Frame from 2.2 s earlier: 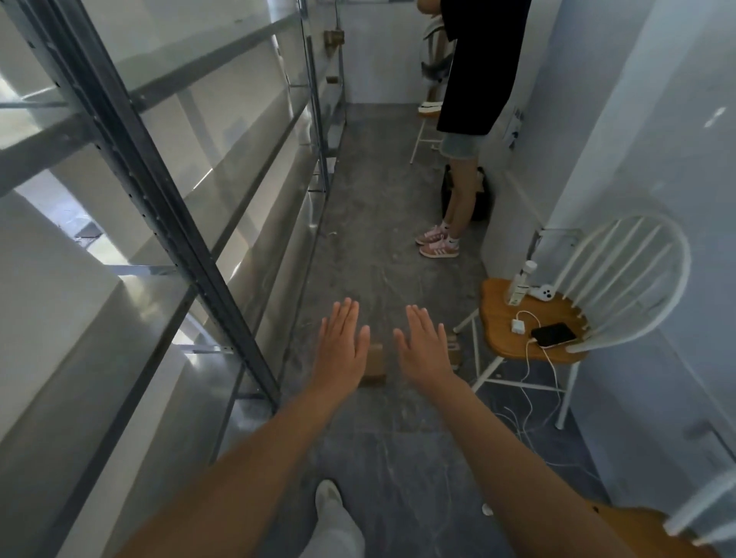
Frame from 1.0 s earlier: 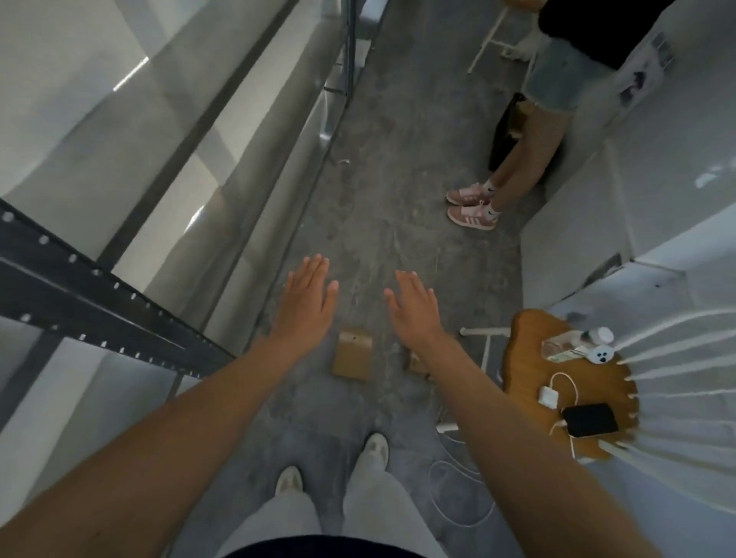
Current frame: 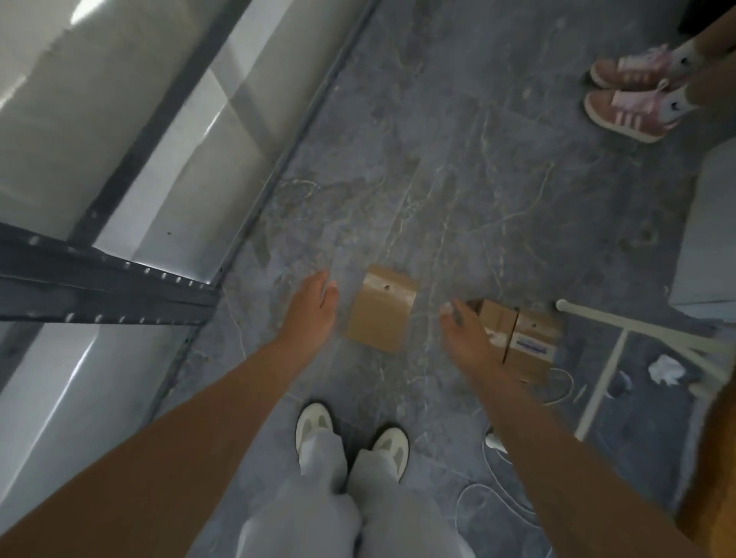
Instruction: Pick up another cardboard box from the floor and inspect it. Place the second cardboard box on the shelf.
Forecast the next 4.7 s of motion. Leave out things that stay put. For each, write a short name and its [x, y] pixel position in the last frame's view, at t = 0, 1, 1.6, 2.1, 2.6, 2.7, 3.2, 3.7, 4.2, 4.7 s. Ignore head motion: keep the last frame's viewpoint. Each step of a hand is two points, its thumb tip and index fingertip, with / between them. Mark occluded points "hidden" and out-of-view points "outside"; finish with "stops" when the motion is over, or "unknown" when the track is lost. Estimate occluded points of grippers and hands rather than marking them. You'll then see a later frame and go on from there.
brown cardboard box with green sticky note: [381, 309] [379, 302] [371, 190] hidden hidden hidden hidden hidden hidden hidden
left hand: [331, 285]/[326, 271] [352, 282]/[353, 273] [265, 138]/[271, 111] unknown
right hand: [441, 308]/[452, 300] [403, 340]/[392, 316] [488, 304]/[442, 206] unknown

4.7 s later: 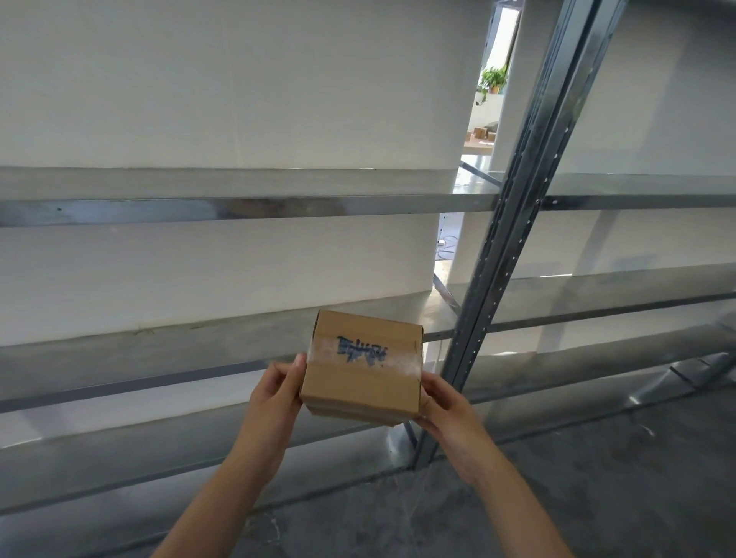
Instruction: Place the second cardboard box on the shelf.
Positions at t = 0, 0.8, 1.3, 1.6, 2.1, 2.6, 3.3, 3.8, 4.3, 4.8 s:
brown cardboard box with green sticky note: [363, 367] [371, 365] [373, 361] [372, 355] [396, 359] [393, 364] [392, 357] [386, 349] [372, 340] [378, 350]
left hand: [299, 360]/[310, 380] [308, 359]/[320, 343] [350, 377]/[353, 348] [350, 358]/[369, 343] [388, 379]/[362, 318] [374, 384]/[349, 322] [367, 386]/[346, 331] [319, 358]/[340, 360] [321, 343]/[335, 339] [323, 356]/[335, 355]
right hand: [409, 387]/[404, 372] [432, 336]/[399, 339] [424, 345]/[397, 357] [418, 351]/[389, 364] [411, 373]/[390, 381] [414, 361]/[391, 373] [420, 336]/[398, 349] [420, 339]/[397, 339] [409, 344]/[405, 316] [418, 333]/[410, 306]

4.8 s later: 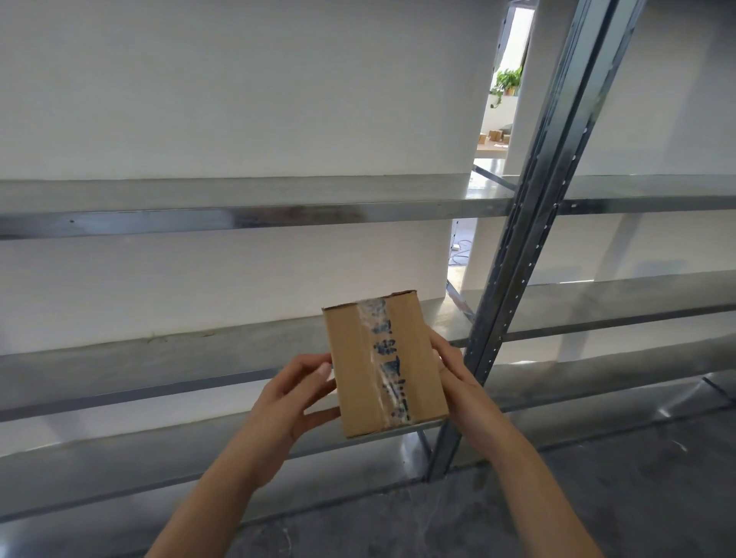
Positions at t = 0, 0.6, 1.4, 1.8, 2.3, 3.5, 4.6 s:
brown cardboard box with green sticky note: [384, 365] [371, 385] [372, 334] [388, 330] [385, 313] [336, 310] hidden
left hand: [326, 371]/[340, 369] [286, 343]/[337, 366] [303, 351]/[322, 344] [321, 362]/[325, 328] [322, 345]/[337, 322] [252, 365]/[256, 316] unknown
right hand: [427, 347]/[419, 318] [404, 353]/[390, 322] [388, 343]/[429, 288] [449, 294]/[432, 284] [450, 282]/[434, 262] [414, 278]/[396, 240] unknown

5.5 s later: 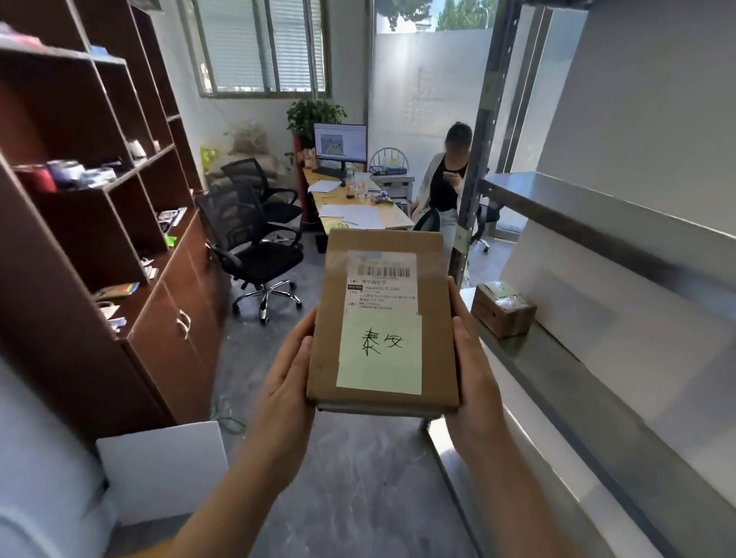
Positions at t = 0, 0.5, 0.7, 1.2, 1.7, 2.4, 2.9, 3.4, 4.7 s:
brown cardboard box with green sticky note: [383, 322] [383, 283] [368, 261] [328, 218] [367, 203] [416, 175] [415, 155] [411, 151] [484, 132]
left hand: [312, 340]/[327, 308] [325, 299]/[339, 273] [318, 274]/[329, 251] [288, 225]/[297, 208] [336, 209]/[346, 198] [388, 179]/[399, 171] [398, 157]/[406, 149] [400, 152]/[410, 146] [468, 120]/[481, 115]
right hand: [451, 317]/[443, 280] [435, 274]/[429, 248] [416, 254]/[412, 232] [365, 214]/[365, 196] [395, 197]/[399, 184] [440, 171]/[446, 157] [433, 151]/[443, 139] [423, 142]/[435, 130] [510, 116]/[521, 102]

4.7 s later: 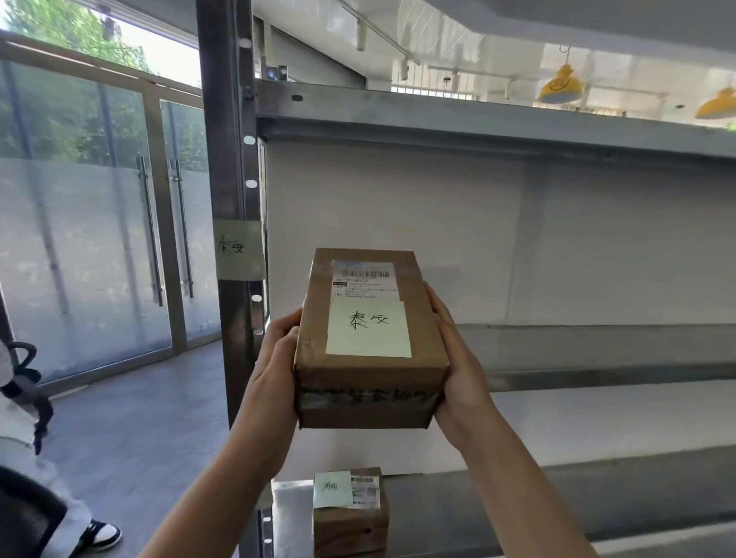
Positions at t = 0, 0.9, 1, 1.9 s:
brown cardboard box with green sticky note: [369, 337] [360, 325] [359, 325] [357, 334]
left hand: [296, 324]/[315, 307] [300, 306]/[316, 297] [301, 307]/[315, 299] [302, 313]/[317, 308]
right hand: [430, 307]/[414, 282] [399, 295]/[385, 284] [398, 299]/[384, 287] [391, 304]/[380, 303]

